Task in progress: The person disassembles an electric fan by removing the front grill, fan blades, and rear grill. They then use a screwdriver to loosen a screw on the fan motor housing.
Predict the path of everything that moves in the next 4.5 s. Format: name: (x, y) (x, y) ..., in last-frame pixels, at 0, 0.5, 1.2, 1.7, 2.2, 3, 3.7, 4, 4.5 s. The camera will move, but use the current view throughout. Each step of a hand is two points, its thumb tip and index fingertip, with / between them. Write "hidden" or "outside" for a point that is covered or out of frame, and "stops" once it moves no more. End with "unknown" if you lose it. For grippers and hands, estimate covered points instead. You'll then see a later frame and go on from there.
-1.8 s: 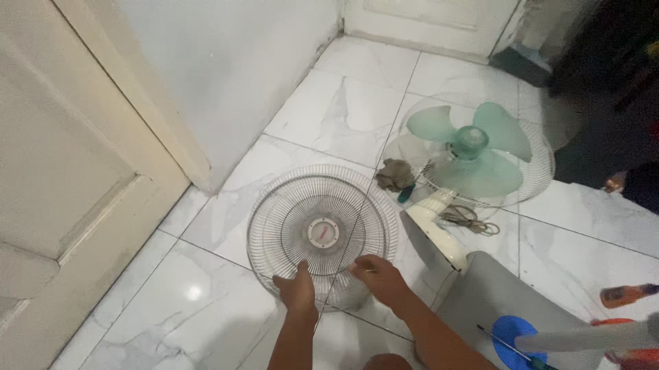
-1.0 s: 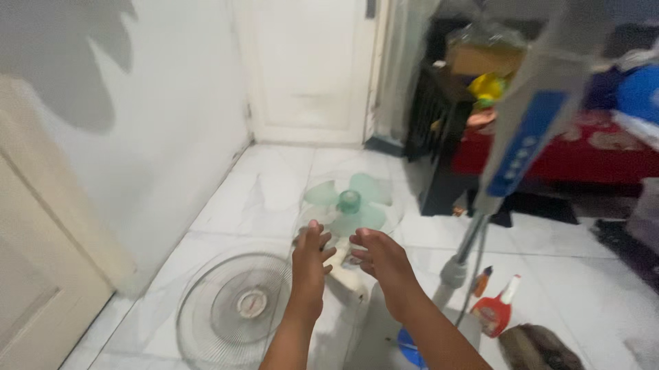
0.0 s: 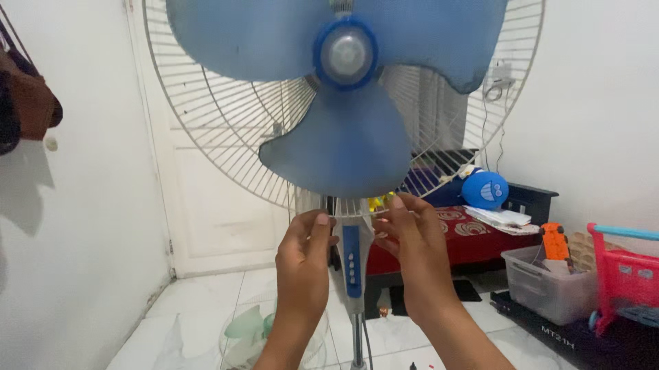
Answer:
left hand: (322, 216)/(330, 216) (342, 183)/(333, 178) (349, 141)/(336, 130) (353, 111)/(339, 106) (343, 86)/(326, 55) (343, 86)/(338, 26) (355, 105)/(333, 30) (347, 105)/(331, 34) (354, 110)/(329, 35)
right hand: (401, 197)/(391, 199) (391, 166)/(410, 167) (389, 139)/(431, 108) (372, 108)/(397, 81) (352, 83)/(374, 50) (343, 75)/(365, 60) (353, 87)/(364, 61) (347, 82)/(365, 65) (352, 77)/(358, 66)

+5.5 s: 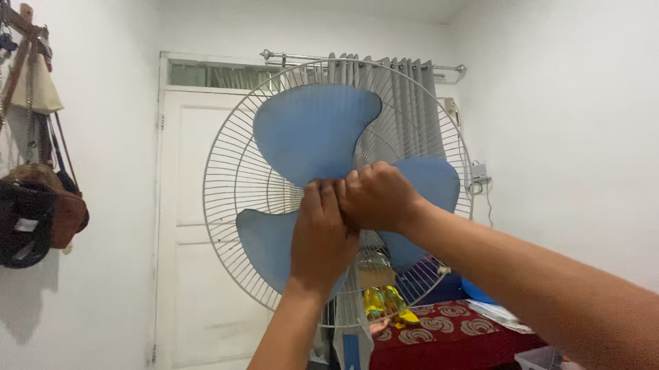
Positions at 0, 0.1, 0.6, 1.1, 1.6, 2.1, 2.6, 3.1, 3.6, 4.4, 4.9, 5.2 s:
left hand: (353, 220)/(336, 181) (350, 219)/(340, 181) (342, 223)/(324, 179) (350, 225)/(334, 185) (345, 224)/(326, 180) (353, 216)/(340, 182) (345, 219)/(324, 183) (347, 221)/(325, 178) (351, 221)/(324, 179) (341, 216)/(324, 178) stops
right hand: (348, 195)/(359, 194) (345, 198)/(357, 194) (335, 215)/(360, 201) (343, 214)/(351, 193) (349, 218)/(363, 189) (347, 202)/(347, 192) (349, 204)/(359, 189) (342, 207)/(342, 191) (347, 208)/(360, 190) (340, 208)/(341, 177) (336, 208)/(342, 176) (333, 212)/(340, 179)

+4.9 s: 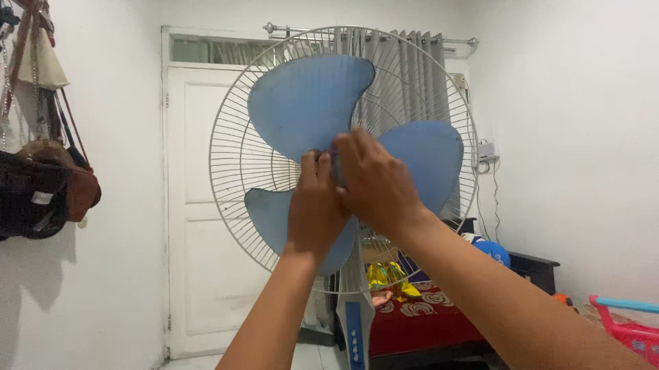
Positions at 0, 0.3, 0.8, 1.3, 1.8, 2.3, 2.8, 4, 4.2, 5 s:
round gray blade cap: (339, 169) (339, 170) (338, 171) (339, 169) (343, 166) (343, 169) (356, 173) hidden hidden hidden
left hand: (340, 192)/(326, 154) (340, 192)/(328, 154) (346, 187)/(329, 156) (346, 193)/(329, 154) (351, 194)/(330, 153) (344, 187)/(331, 153) (359, 189)/(335, 151) (360, 196)/(335, 153) stops
right hand: (338, 182)/(345, 150) (335, 187)/(343, 153) (335, 166)/(335, 143) (341, 178)/(339, 145) (338, 174)/(365, 169) (344, 188)/(356, 160) (339, 175)/(377, 177) (347, 181)/(384, 179) (348, 183)/(389, 177) (350, 181)/(371, 157)

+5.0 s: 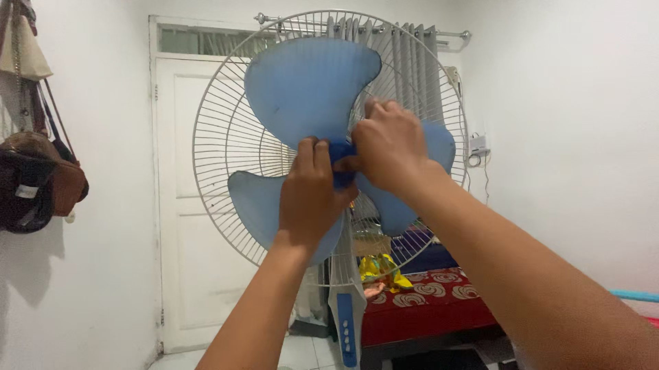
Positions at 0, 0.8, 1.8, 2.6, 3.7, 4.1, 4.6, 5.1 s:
blue three-blade fan propeller: (336, 160) (331, 163) (334, 164) (336, 164) (336, 164) (338, 166) (340, 167) (316, 208)
left hand: (350, 185)/(325, 143) (345, 191)/(324, 143) (352, 190)/(345, 142) (348, 192)/(345, 148) (342, 194)/(345, 144) (345, 196)/(348, 144) (344, 196)/(349, 145) (325, 232)/(325, 173)
right hand: (342, 171)/(363, 146) (339, 168)/(362, 149) (347, 164)/(362, 153) (345, 167)/(365, 157) (362, 155)/(351, 162) (364, 160)/(358, 163) (361, 159)/(366, 157) (348, 181)/(353, 178)

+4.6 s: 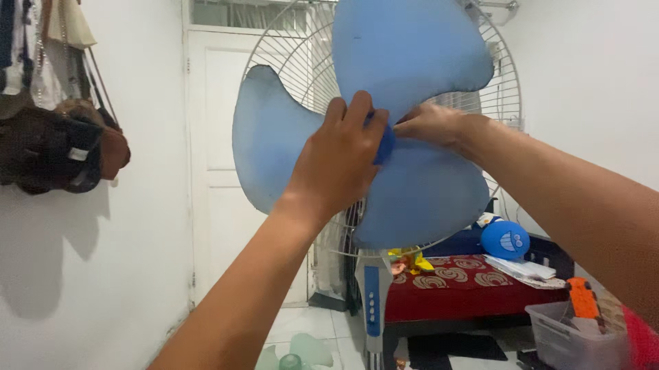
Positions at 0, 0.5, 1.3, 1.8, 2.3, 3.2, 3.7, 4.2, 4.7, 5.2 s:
blue three-blade fan propeller: (371, 140) (347, 178) (144, 352) outside outside outside outside outside hidden hidden
left hand: (373, 172)/(382, 117) (353, 206)/(356, 144) (190, 356)/(186, 283) outside outside outside outside outside outside (357, 340)/(340, 313)
right hand: (391, 136)/(395, 135) (378, 156)/(383, 154) (211, 306)/(226, 293) outside outside outside outside outside outside (374, 345)/(381, 318)

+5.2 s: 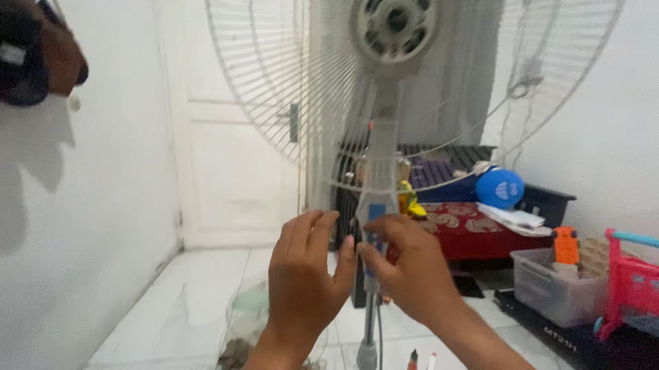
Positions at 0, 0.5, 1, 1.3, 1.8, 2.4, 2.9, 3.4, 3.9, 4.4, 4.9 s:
gray perforated grill lock nut: (396, 21) (396, 21) (396, 21) (396, 21) (403, 32) (398, 42) (399, 39) (397, 41) (398, 42) (400, 41) (404, 40)
left hand: (349, 241)/(332, 216) (408, 140)/(390, 117) (406, 97)/(388, 65) (406, 74)/(386, 44) (393, 68)/(383, 12) (401, 99)/(380, 19) (394, 90)/(383, 12) (395, 92)/(377, 21) (391, 88)/(379, 19) (403, 87)/(378, 19) (396, 80)/(379, 18)
right hand: (364, 250)/(371, 228) (430, 154)/(435, 147) (427, 92)/(431, 71) (421, 72)/(427, 45) (400, 47)/(411, 13) (385, 74)/(396, 31) (385, 67)/(394, 26) (395, 80)/(383, 28) (382, 70)/(405, 30) (397, 78)/(383, 23) (392, 59)/(415, 3)

